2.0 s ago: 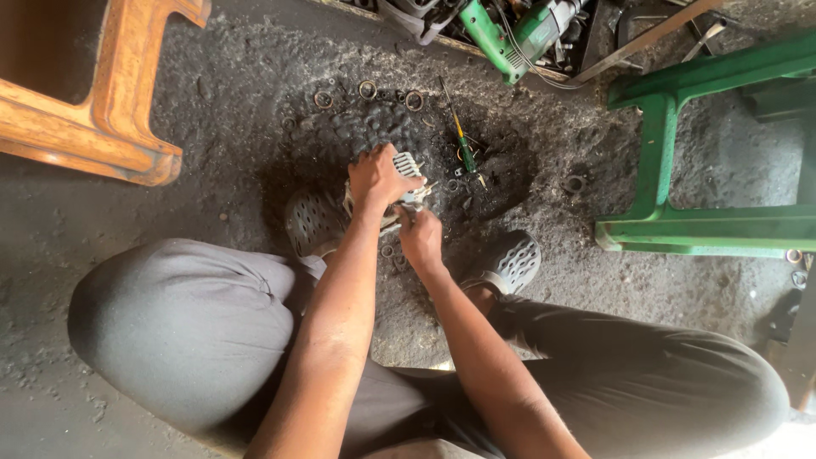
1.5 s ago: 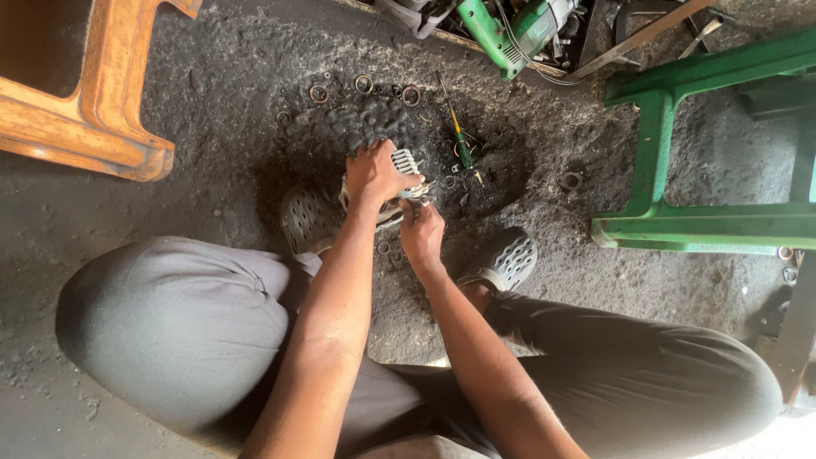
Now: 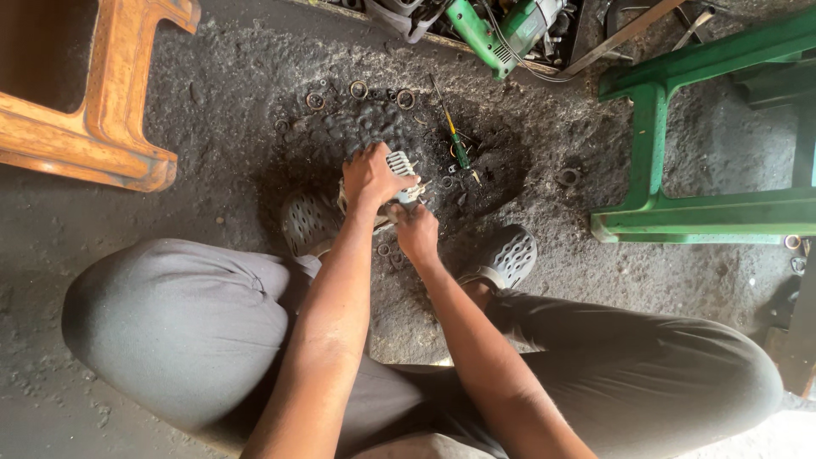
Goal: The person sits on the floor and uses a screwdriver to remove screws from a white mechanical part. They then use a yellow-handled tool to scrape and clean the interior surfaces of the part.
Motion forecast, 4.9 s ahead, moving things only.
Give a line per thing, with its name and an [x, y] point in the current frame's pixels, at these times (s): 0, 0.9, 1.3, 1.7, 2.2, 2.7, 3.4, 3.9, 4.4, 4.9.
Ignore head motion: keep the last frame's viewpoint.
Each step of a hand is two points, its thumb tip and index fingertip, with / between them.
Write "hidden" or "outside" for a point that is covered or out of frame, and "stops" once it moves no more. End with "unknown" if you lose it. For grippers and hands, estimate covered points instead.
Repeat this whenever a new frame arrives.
white finned cylinder head: [383, 191] [383, 193] [384, 194] [387, 192] [401, 204] [390, 199] stops
green and yellow screwdriver: [454, 133] [454, 133] [454, 133] [450, 133] [481, 176] [431, 279] [428, 247] [434, 243] [432, 259] [431, 262]
flat metal scraper: [408, 210] [445, 206] [455, 208] stops
right hand: [394, 207]/[395, 214] [439, 222]/[451, 217] [461, 176]/[457, 158] [448, 146]/[443, 144] [466, 185]/[481, 183] [422, 266]/[429, 246] [424, 250]/[418, 226] [422, 240]/[417, 227] [423, 238]/[420, 229] [421, 234]/[412, 226]

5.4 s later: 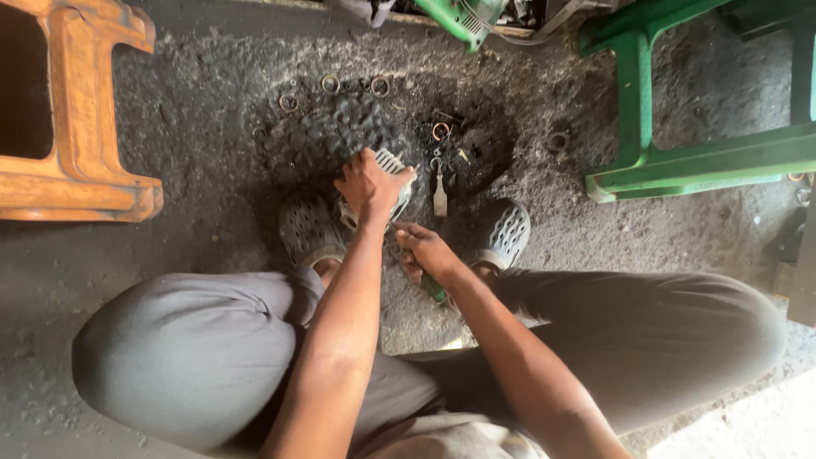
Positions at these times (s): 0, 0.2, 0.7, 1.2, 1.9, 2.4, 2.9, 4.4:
green and yellow screwdriver: [416, 258] [424, 258] [420, 259] [421, 251] [418, 247] [420, 245] [420, 242] [426, 236]
right hand: [401, 233]/[392, 227] [408, 237]/[404, 226] [407, 232]/[399, 220] [413, 235]/[408, 223] [409, 232]/[405, 215] [416, 232]/[407, 213] [417, 230]/[407, 215] [423, 228]/[411, 210]

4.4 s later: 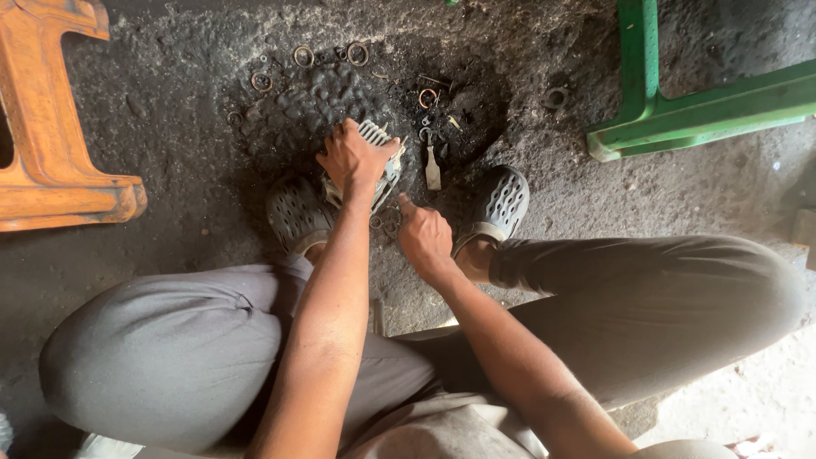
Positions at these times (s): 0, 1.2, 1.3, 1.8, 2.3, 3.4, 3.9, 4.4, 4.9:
green and yellow screwdriver: [418, 221] [398, 223] [397, 224] [416, 224] [406, 239] [407, 226] [410, 223] stops
left hand: [396, 144]/[346, 119] [390, 160]/[362, 136] stops
right hand: [413, 213]/[400, 194] [387, 216]/[379, 209] [388, 216]/[378, 208] [401, 221]/[382, 199] [387, 217]/[377, 210] [384, 212]/[377, 204] [397, 216]/[377, 200] [386, 211]/[376, 204] [392, 215]/[377, 204]

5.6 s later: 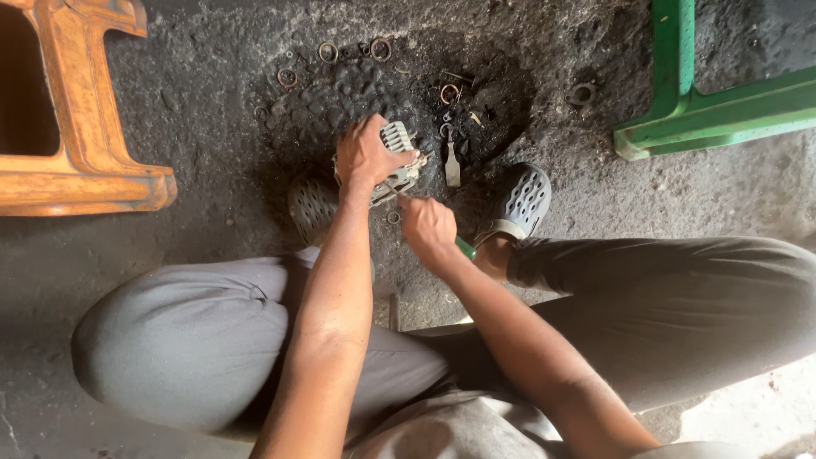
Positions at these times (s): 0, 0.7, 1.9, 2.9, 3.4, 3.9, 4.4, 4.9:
white finned cylinder head: [381, 163] [382, 165] [382, 169] [382, 165] [381, 166] [383, 164] [383, 164] [400, 184]
left hand: [412, 158]/[385, 135] [413, 158]/[384, 133] [413, 157]/[380, 133] [412, 157]/[384, 134] [412, 157]/[384, 134] [413, 156]/[384, 132] [412, 149]/[385, 133] [368, 144]/[349, 154]
right hand: [419, 212]/[402, 199] [413, 214]/[399, 200] [403, 221]/[389, 212] [414, 212]/[395, 201] [416, 216]/[395, 203] [415, 209]/[400, 189] [412, 210]/[415, 214] [436, 180]/[419, 193]

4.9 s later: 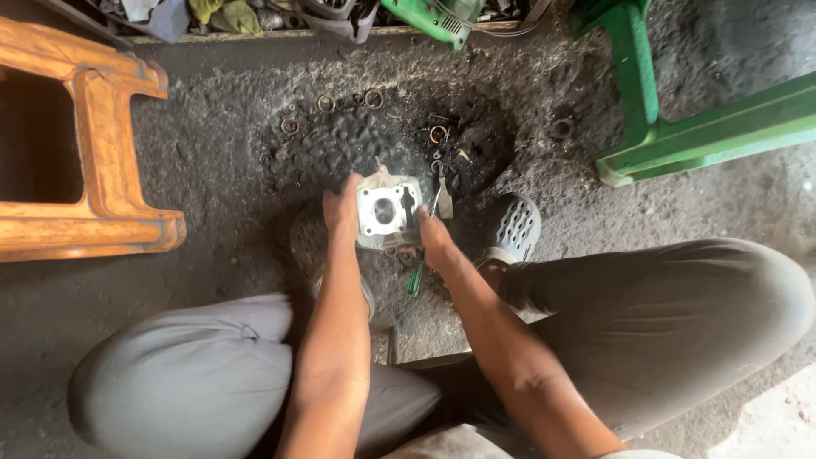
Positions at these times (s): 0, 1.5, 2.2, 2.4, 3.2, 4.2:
white finned cylinder head: [388, 210] [377, 192] [373, 186] stops
green and yellow screwdriver: [426, 240] [443, 236] [419, 249] [425, 246] [425, 245] [420, 240]
left hand: [355, 174]/[338, 186] [409, 183]/[378, 153] [400, 164]/[364, 145] stops
right hand: [422, 204]/[407, 218] [425, 211]/[422, 208] [402, 220]/[401, 209] stops

